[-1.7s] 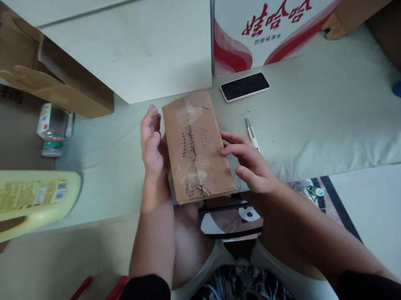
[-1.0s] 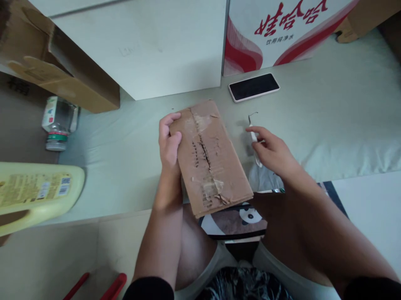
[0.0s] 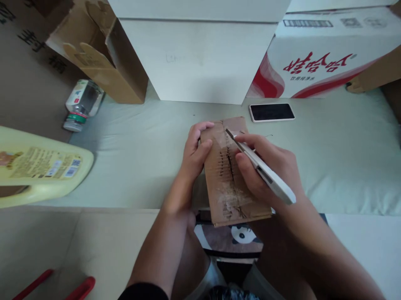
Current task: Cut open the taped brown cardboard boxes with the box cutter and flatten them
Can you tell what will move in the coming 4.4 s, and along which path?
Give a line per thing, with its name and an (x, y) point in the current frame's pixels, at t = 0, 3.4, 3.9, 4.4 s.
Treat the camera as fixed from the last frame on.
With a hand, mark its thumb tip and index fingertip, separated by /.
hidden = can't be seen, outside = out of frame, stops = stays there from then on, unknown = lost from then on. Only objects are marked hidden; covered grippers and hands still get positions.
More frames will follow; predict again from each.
taped brown cardboard box: (232, 173) (220, 151) (221, 163) (246, 144)
left hand: (212, 141)/(212, 127) (183, 127)/(190, 131) (198, 129)/(194, 138) (202, 139)/(202, 140)
right hand: (236, 155)/(233, 144) (244, 170)/(239, 165) (260, 153)/(255, 147) (297, 133)/(274, 139)

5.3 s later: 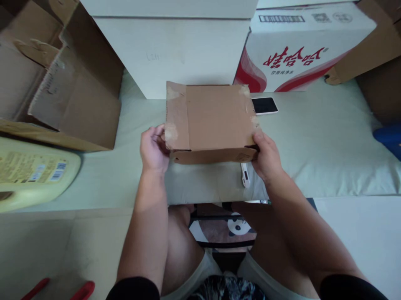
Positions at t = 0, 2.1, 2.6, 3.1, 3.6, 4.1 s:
taped brown cardboard box: (212, 123) (222, 179) (227, 169) (224, 128) outside hidden
right hand: (254, 132)/(245, 135) (304, 123)/(252, 133) (266, 132)/(260, 133) (306, 151)/(289, 143) (397, 216)/outside unknown

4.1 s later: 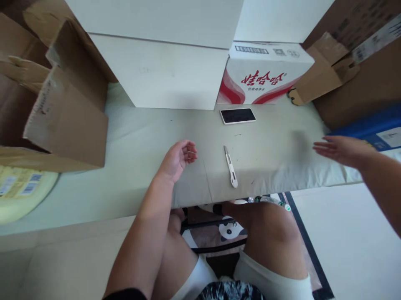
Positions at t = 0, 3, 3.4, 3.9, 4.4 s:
taped brown cardboard box: (53, 121) (187, 116) (208, 139) (187, 160) (187, 161)
left hand: (187, 140)/(191, 146) (148, 127)/(168, 139) (192, 155)/(186, 169) (163, 139)/(153, 130) (164, 139)/(155, 131)

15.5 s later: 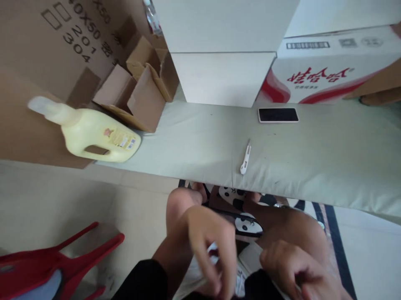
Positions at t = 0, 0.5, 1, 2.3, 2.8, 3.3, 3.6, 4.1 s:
taped brown cardboard box: (133, 100) (133, 100) (134, 103) (219, 154) (204, 149) (230, 136) (216, 147) (213, 159)
left hand: (220, 299)/(229, 286) (160, 133)/(163, 140) (139, 149)/(142, 153) (205, 136)/(208, 127) (175, 131)/(182, 127) unknown
right hand: outside (183, 141)/(187, 144) (144, 124)/(141, 117) (246, 163)/(238, 159) (250, 152)/(236, 149) (255, 161)/(246, 144) (244, 163)/(235, 156) (248, 156)/(239, 151)

